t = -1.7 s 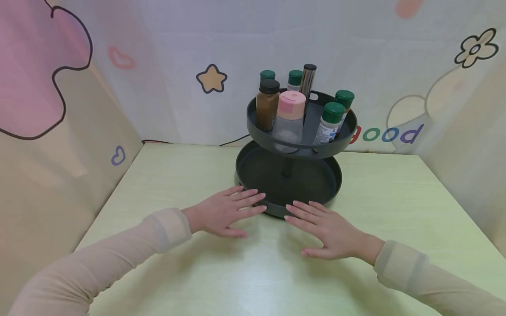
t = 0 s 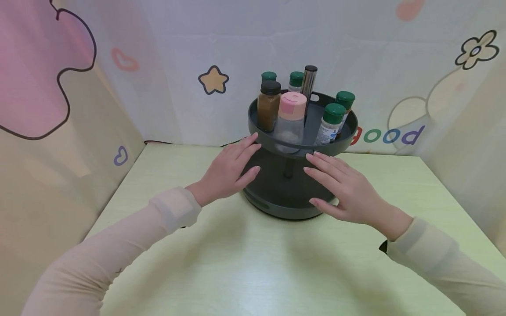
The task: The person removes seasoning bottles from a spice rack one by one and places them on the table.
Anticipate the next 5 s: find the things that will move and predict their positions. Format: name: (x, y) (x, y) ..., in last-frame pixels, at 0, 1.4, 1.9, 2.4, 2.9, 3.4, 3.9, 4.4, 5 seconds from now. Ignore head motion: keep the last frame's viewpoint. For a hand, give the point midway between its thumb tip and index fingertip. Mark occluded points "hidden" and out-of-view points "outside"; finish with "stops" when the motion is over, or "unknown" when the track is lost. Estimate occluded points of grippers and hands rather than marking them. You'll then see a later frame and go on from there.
right hand: (306, 184) (332, 124) (329, 121) (328, 121) (325, 124) (325, 124) (325, 124) (326, 121) (326, 118)

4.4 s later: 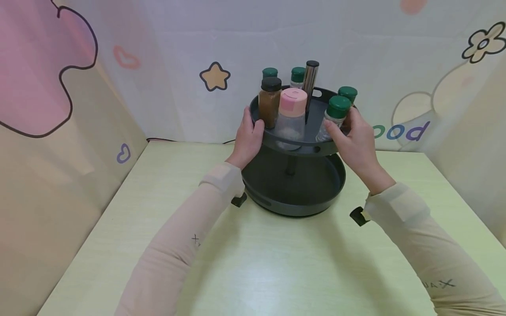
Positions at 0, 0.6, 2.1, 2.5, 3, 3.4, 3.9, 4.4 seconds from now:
green-capped white seasoning bottle: (332, 119) (334, 117) (331, 118) (324, 126) (315, 138) (311, 149) (305, 164) (302, 173)
right hand: (328, 118) (328, 114) (326, 114) (321, 122) (313, 134) (311, 144) (303, 158) (300, 167)

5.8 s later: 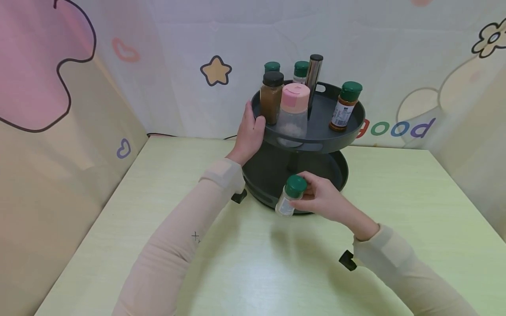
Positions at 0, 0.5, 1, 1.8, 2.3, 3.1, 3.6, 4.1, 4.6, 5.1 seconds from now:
green-capped white seasoning bottle: (290, 197) (286, 203) (285, 210) (281, 218) (279, 220) stops
right hand: (289, 191) (286, 199) (283, 205) (278, 212) (277, 214) (276, 217) (276, 217) (274, 215) (276, 212) (279, 210)

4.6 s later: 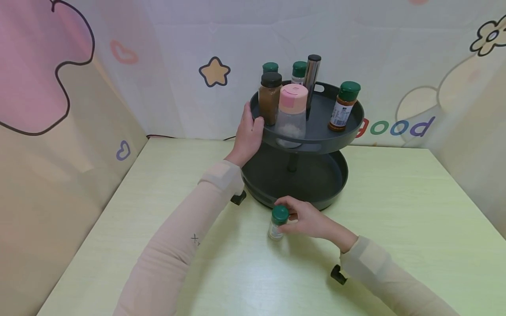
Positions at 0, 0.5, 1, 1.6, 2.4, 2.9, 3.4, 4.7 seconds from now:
right hand: (275, 213) (278, 211) (283, 207) (289, 200) (297, 196) (302, 191) (309, 183) (329, 155)

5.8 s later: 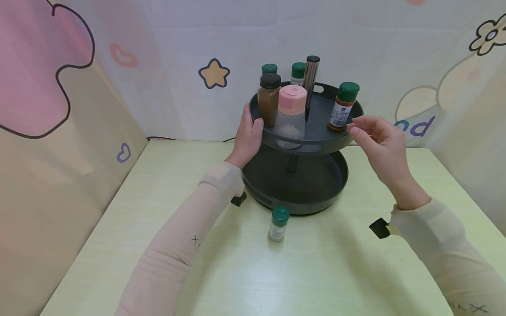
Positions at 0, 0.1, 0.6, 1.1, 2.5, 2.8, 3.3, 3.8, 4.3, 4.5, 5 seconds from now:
right hand: (346, 128) (347, 127) (349, 119) (351, 112) (347, 101) (344, 101) stops

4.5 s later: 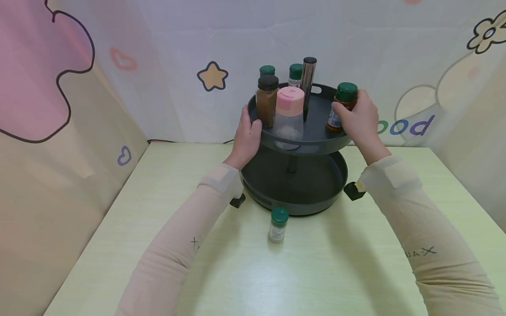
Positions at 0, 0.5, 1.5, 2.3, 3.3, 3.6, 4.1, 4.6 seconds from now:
green-capped red spice bottle: (341, 108) (342, 107) (347, 103) (346, 99) (346, 98) (344, 100) (345, 107) (345, 115)
right hand: (338, 102) (339, 99) (342, 96) (341, 92) (339, 91) (338, 94) (338, 101) (338, 109)

